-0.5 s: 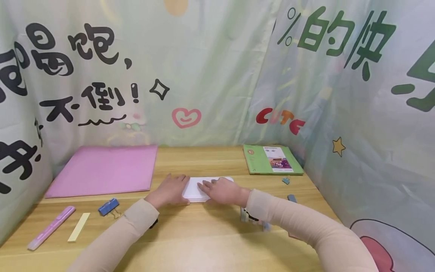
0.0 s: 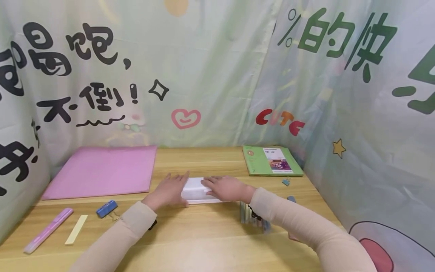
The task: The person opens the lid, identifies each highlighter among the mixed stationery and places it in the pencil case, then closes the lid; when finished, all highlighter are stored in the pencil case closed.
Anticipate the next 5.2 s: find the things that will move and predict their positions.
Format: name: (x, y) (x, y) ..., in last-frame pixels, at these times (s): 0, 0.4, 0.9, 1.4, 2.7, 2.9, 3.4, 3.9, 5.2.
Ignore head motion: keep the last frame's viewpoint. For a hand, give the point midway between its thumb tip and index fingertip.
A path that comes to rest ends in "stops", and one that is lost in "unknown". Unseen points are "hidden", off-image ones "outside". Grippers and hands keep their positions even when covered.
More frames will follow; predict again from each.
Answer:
gray-green highlighter: (242, 212) (242, 212) (242, 212) (242, 212) (241, 197) (230, 183) (214, 185) (212, 190) (212, 189)
right hand: (207, 188) (209, 175) (208, 165) (229, 171) (245, 196) (236, 187) (219, 185) (221, 189) (248, 199)

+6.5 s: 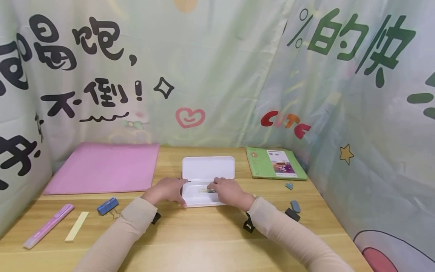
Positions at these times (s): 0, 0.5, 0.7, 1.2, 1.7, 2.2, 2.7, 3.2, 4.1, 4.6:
pale orange-yellow highlighter: (254, 216) (254, 216) (254, 216) (255, 213) (252, 207) (239, 186) (218, 184) stops
right hand: (217, 190) (226, 188) (237, 187) (258, 208) (257, 207) (245, 191) (227, 188) (224, 189) (238, 192) (260, 206)

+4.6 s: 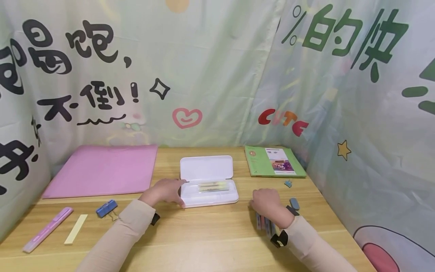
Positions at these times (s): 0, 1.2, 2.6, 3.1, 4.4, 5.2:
lavender-blue highlighter: (258, 215) (232, 190) (210, 187) stops
pink highlighter: (263, 221) (263, 221) hidden hidden (260, 216) (210, 182)
right hand: (258, 205) (240, 195) (218, 187) (223, 189) (261, 209) (216, 182)

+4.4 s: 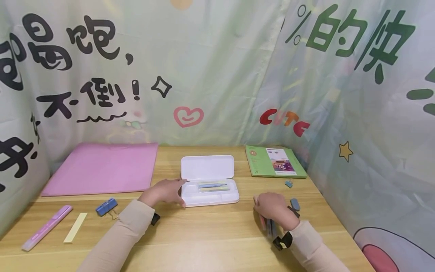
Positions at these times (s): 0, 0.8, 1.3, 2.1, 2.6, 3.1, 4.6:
pink highlighter: (262, 217) (212, 182) (209, 184) (210, 186) stops
blue highlighter: (269, 226) (269, 226) (269, 226) (269, 226) (269, 226) (267, 221) (212, 182)
right hand: (262, 209) (217, 182) (214, 185) (223, 186) (265, 201) (270, 214) (215, 184)

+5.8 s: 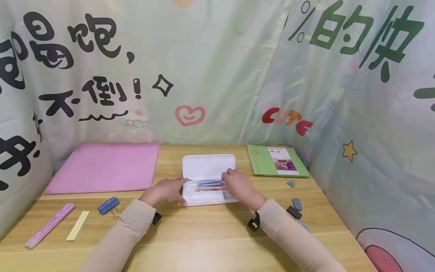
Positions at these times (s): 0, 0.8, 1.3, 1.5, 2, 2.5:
light blue highlighter: hidden (274, 222) (269, 217) (256, 199) (220, 185) (211, 185)
right hand: (230, 182) (273, 203) (266, 198) (255, 190) (229, 184) (213, 183)

